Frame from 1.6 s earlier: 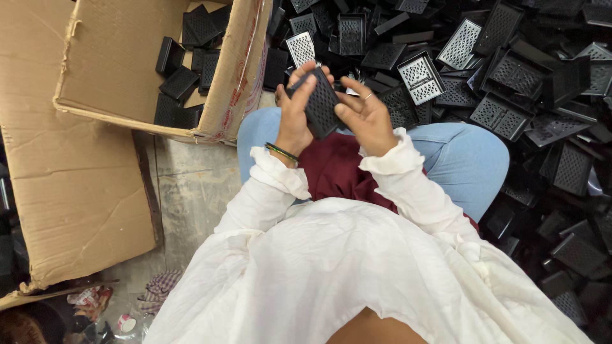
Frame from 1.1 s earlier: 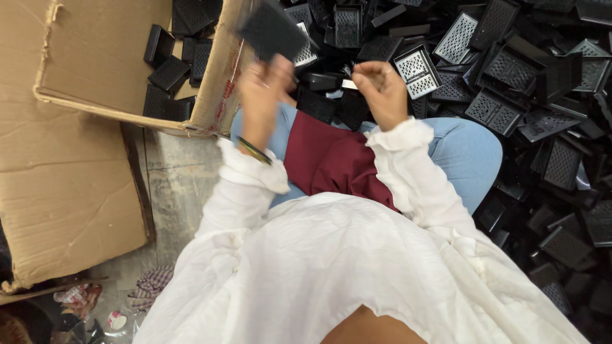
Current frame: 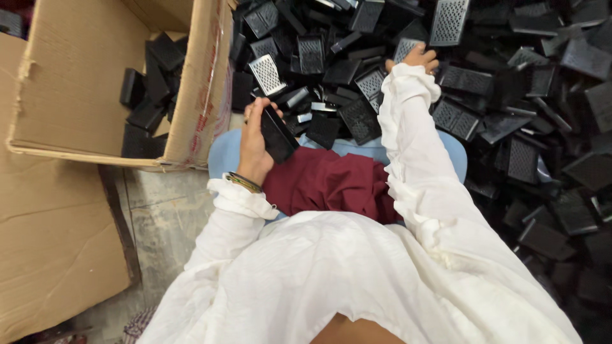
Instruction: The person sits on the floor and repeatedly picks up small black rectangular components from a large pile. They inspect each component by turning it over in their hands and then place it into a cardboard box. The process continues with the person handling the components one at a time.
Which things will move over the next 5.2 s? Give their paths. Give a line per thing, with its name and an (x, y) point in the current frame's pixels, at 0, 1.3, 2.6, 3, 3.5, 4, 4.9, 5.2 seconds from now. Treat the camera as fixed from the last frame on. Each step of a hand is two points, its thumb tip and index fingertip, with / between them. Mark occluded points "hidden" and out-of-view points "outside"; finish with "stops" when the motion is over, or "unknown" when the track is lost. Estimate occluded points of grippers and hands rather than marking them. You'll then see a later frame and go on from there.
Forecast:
black plastic case half: (276, 134) (281, 103) hidden hidden hidden hidden hidden hidden
black perforated case half: (408, 53) (290, 117) hidden hidden hidden hidden hidden hidden
black plastic case half: hidden hidden (296, 132) (268, 138) (300, 115) (290, 107) (288, 118) (145, 65)
black perforated case half: hidden (409, 103) (409, 103) (397, 57) (304, 117) (288, 110) (288, 120) (139, 67)
left hand: (255, 101)/(266, 101) (286, 97)/(281, 79) (286, 108)/(279, 91) (254, 114)/(254, 106) (302, 99)/(305, 93) (244, 86)/(275, 72) (286, 103)/(283, 106) (131, 89)/(181, 75)
right hand: (388, 61)/(424, 42) (291, 140)/(297, 112) (306, 152)/(306, 146) (383, 76)/(384, 72) (316, 126)/(315, 112) (296, 135)/(301, 108) (312, 132)/(311, 116) (332, 77)/(343, 54)

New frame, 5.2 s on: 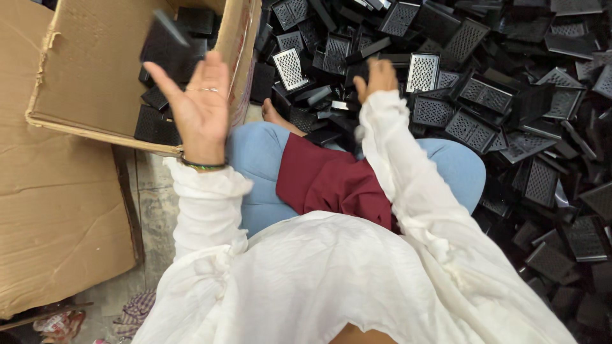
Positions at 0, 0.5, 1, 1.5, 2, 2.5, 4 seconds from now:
black plastic case half: (361, 76) (312, 128) (296, 129) (340, 107) (318, 104) (317, 93) hidden
black perforated case half: (423, 73) (423, 73) (417, 72) (352, 111) (326, 102) (327, 105) hidden
left hand: (154, 70)/(205, 61) (300, 99)/(313, 105) (287, 109)/(287, 99) (337, 93)/(338, 95) (279, 75)/(315, 71) (330, 98)/(322, 72) (292, 77)/(304, 82)
right hand: (353, 77)/(367, 55) (320, 150)/(320, 135) (405, 87)/(418, 77) (366, 105)/(370, 87) (322, 124)/(331, 96) (319, 132)/(330, 102) (333, 76)/(337, 67)

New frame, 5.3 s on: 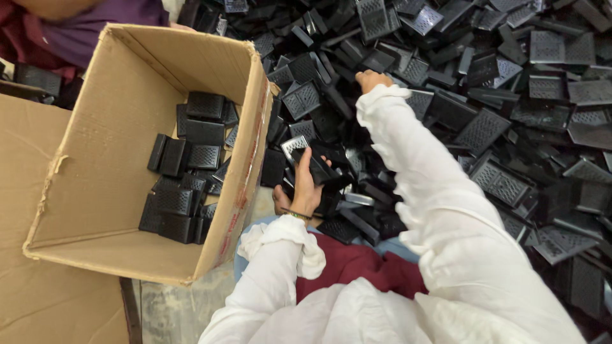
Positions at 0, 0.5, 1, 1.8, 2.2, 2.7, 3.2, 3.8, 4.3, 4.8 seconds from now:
black plastic case half: (317, 166) (309, 153) (282, 193) (352, 234) (337, 238) (322, 230) (256, 190) hidden hidden hidden
black perforated case half: hidden hidden (423, 179) (359, 236) (343, 239) (328, 234) (259, 192) hidden hidden hidden
black perforated case half: hidden hidden hidden hidden hidden hidden hidden (344, 198) (315, 188) (340, 188)
black plastic case half: hidden hidden hidden hidden hidden hidden hidden hidden (426, 213) (348, 190)
left hand: (307, 150)/(311, 150) (296, 131)/(309, 135) (265, 173)/(271, 162) (337, 214)/(338, 210) (293, 220)/(332, 193) (321, 221)/(316, 198) (234, 197)/(241, 182) (341, 204)/(356, 190) (294, 173)/(314, 157) (302, 161)/(339, 149)
right hand: (361, 83)/(354, 73) (427, 180)/(411, 160) (439, 166)/(443, 166) (358, 265)/(370, 231) (338, 270)/(350, 229) (351, 246)/(350, 215) (368, 222)/(377, 213) (447, 194)/(453, 189) (430, 232)/(439, 212) (346, 211)/(359, 189)

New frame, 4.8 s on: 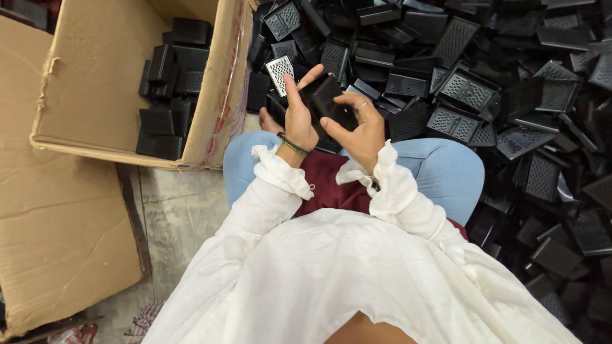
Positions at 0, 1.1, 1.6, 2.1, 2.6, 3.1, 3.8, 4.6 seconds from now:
black perforated case half: (320, 103) (312, 112) (171, 64) hidden hidden hidden hidden hidden
black plastic case half: (328, 105) (316, 115) (171, 67) hidden hidden hidden hidden hidden
black plastic case half: hidden hidden hidden (325, 128) (289, 130) (300, 134) (325, 135) (312, 139)
black perforated case half: hidden hidden hidden hidden hidden (401, 125) (332, 135) (318, 141)
left hand: (284, 79)/(320, 68) (308, 90)/(311, 73) (175, 79)/(212, 72) (307, 118)/(327, 136) (283, 115)/(284, 104) (295, 115)/(295, 109) (335, 113)/(340, 114) (285, 124)/(308, 113)
right hand: (325, 121)/(337, 100) (337, 121)/(331, 108) (360, 87)/(369, 67) (337, 144)/(338, 141) (374, 90)/(372, 87) (400, 146)/(401, 112) (332, 125)/(337, 115) (315, 163)/(319, 134)

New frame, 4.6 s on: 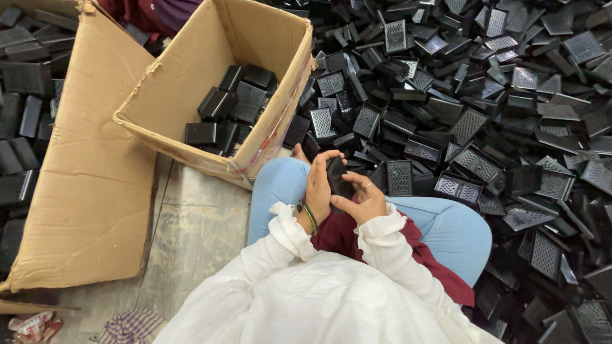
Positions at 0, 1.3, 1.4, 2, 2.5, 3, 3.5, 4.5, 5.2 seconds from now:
black plastic case half: (337, 178) (338, 186) (340, 184) (329, 190) (222, 105) hidden hidden hidden hidden
black perforated case half: (341, 181) (342, 190) (343, 188) (331, 193) (224, 107) hidden hidden hidden hidden
black plastic case half: hidden hidden hidden hidden hidden hidden (342, 138) (341, 153) (349, 158)
black perforated case half: hidden hidden hidden hidden hidden (420, 147) (409, 190) (347, 160) (353, 162)
left hand: (318, 158)/(338, 155) (353, 198)/(339, 180) (356, 192)/(341, 178) (327, 174)/(325, 165) (201, 78)/(194, 83) (333, 149)/(330, 131) (338, 133)/(332, 124) (322, 134)/(345, 135) (341, 138)/(354, 132)
right hand: (334, 201)/(343, 177) (335, 219)/(347, 195) (335, 218)/(349, 193) (345, 202)/(347, 184) (378, 147)/(385, 137) (423, 153)/(439, 135) (416, 212)/(417, 188) (337, 177)/(349, 153) (343, 175)/(353, 152)

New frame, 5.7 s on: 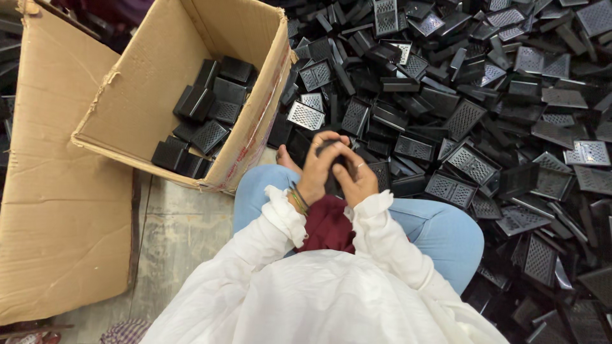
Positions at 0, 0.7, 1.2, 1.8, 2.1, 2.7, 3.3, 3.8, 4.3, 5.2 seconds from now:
black plastic case half: (331, 161) (263, 117) hidden hidden hidden hidden hidden hidden hidden hidden
black perforated case half: (335, 166) (265, 120) hidden hidden hidden hidden hidden hidden hidden hidden
black perforated plastic case: hidden (389, 118) (387, 116) (363, 157) (351, 155) (324, 185) (339, 158) (335, 161) (335, 156) (206, 94)
left hand: (337, 144)/(337, 135) (258, 129)/(264, 135) (317, 151)/(316, 144) (346, 146)/(354, 149) (331, 150)/(335, 143) (283, 143)/(299, 144) (310, 135)/(332, 137) (315, 133)/(328, 130) (340, 157)/(337, 140) (190, 104)/(219, 100)
right hand: (337, 167)/(341, 145) (332, 176)/(337, 162) (389, 129)/(394, 115) (375, 163)/(365, 159) (369, 159)/(361, 156) (334, 181)/(326, 180) (334, 174)/(343, 153) (330, 176)/(340, 155) (329, 185)/(341, 162) (349, 129)/(351, 128)

